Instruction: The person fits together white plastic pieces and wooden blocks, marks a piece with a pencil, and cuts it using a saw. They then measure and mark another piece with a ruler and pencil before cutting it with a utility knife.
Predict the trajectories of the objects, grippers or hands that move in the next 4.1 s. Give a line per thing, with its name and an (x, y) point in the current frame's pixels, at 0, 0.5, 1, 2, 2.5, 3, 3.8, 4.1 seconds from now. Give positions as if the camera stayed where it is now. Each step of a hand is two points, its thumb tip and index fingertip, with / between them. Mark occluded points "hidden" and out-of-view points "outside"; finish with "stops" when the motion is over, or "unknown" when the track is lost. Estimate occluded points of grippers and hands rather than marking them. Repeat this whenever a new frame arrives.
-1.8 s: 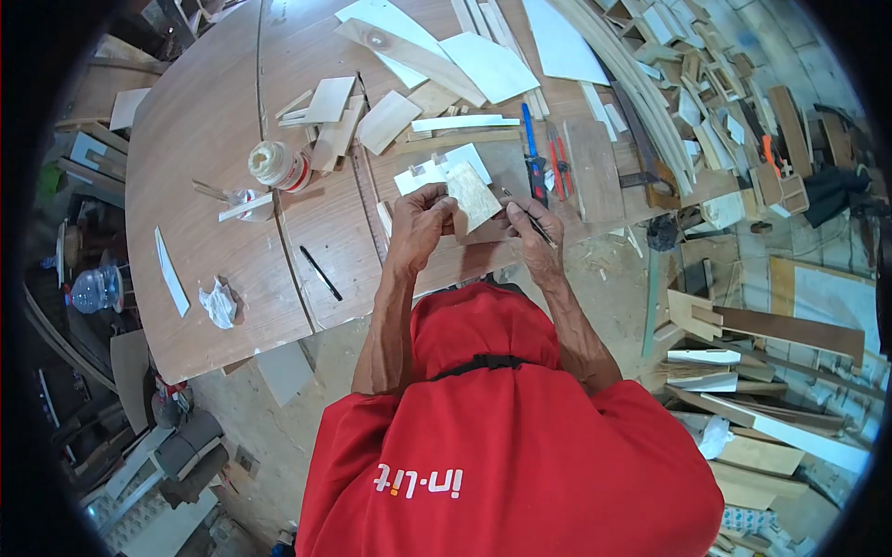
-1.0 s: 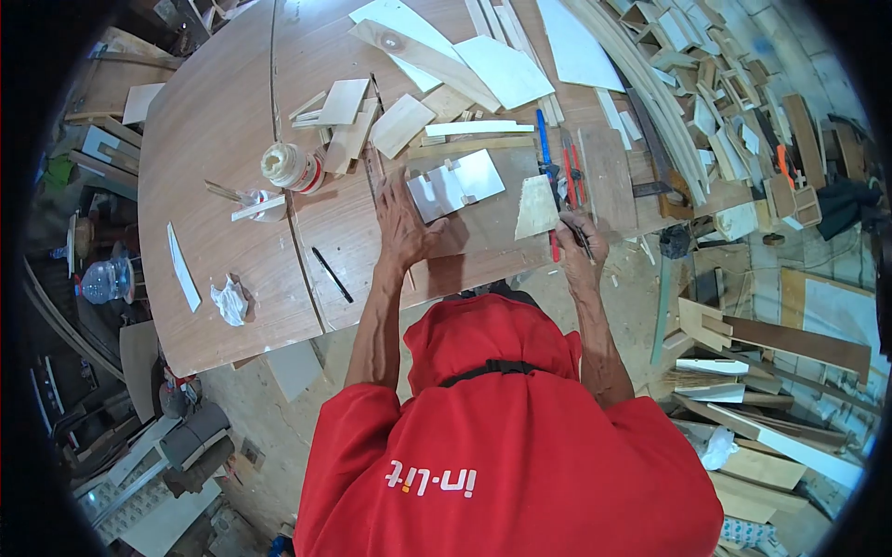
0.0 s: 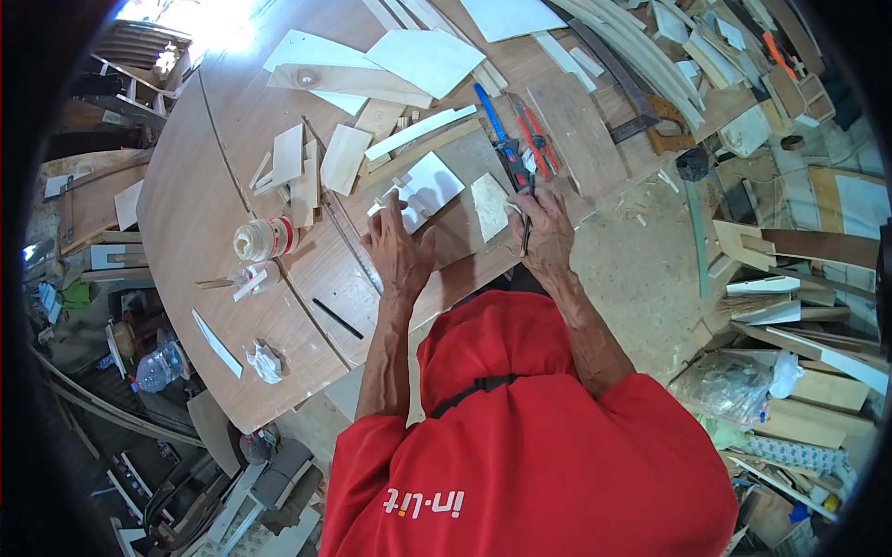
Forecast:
white panel with wooden blocks: (417, 194) (412, 197) (404, 200) (327, 273) stops
dark pencil: (527, 228) (470, 194) (465, 193) (503, 211) (565, 210) (621, 215) hidden hidden
left hand: (434, 236)/(397, 193) (382, 229)/(343, 198) (380, 231)/(345, 220) (334, 303)/(329, 306) (348, 308)/(329, 306) (490, 236)/(468, 203) (486, 223)/(468, 202) (486, 222)/(470, 202)
right hand: (513, 209)/(515, 197) (461, 195)/(456, 183) (456, 193)/(451, 180) (482, 204)/(477, 193) (548, 199)/(546, 188) (612, 185)/(600, 190) (533, 161)/(556, 150) (585, 128)/(606, 132)

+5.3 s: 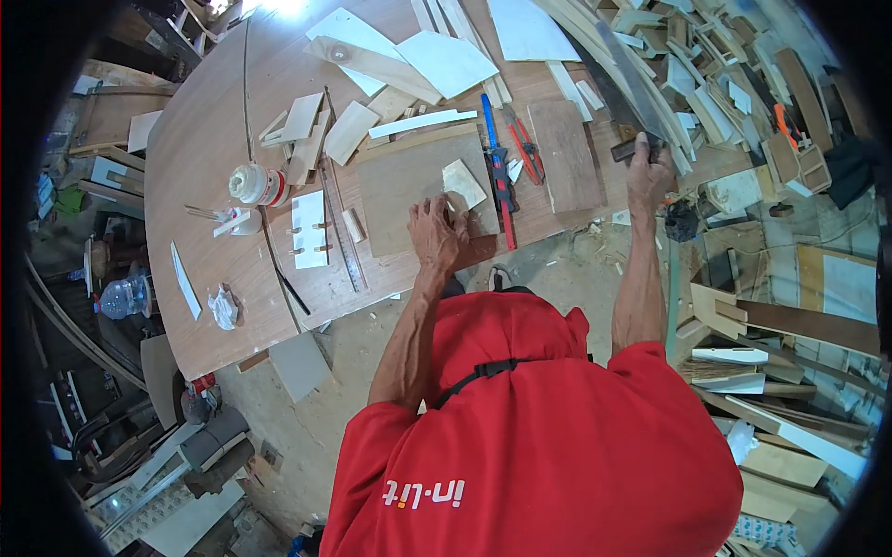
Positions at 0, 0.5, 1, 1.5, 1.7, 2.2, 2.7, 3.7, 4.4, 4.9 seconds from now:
dark pencil: hidden (565, 253) (521, 270) (499, 260) (495, 253) (486, 241) (491, 236) (495, 220) (483, 226) (487, 222)
metal try square: (634, 104) (523, 188) (483, 212) (462, 202) (459, 197) (454, 189) (454, 184) (453, 176) stops
left hand: (462, 215)/(446, 196) (461, 219)/(442, 188) (449, 221)/(449, 198) (447, 219)/(449, 197) (447, 219)/(449, 197) (460, 219)/(451, 183) (455, 217)/(446, 177) (450, 217)/(437, 169) stops
right hand: (643, 134)/(642, 142) (551, 228)/(549, 240) (503, 257)/(502, 267) (481, 246)/(475, 259) (478, 241)/(472, 256) (469, 234)/(469, 256) (466, 233)/(466, 251) (470, 224)/(471, 238) (465, 230)/(470, 244) (474, 221)/(494, 210)

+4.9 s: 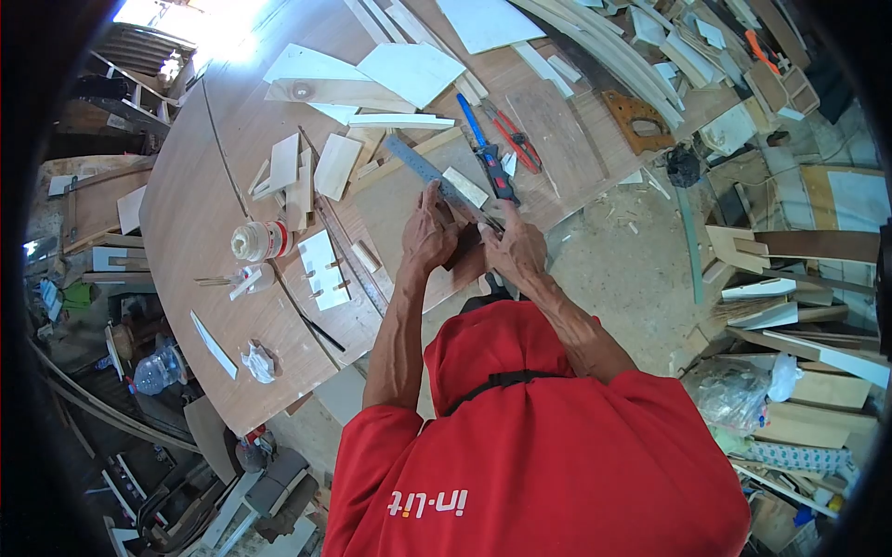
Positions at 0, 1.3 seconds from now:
right hand: (482, 227)/(499, 210) (492, 236)/(485, 222)

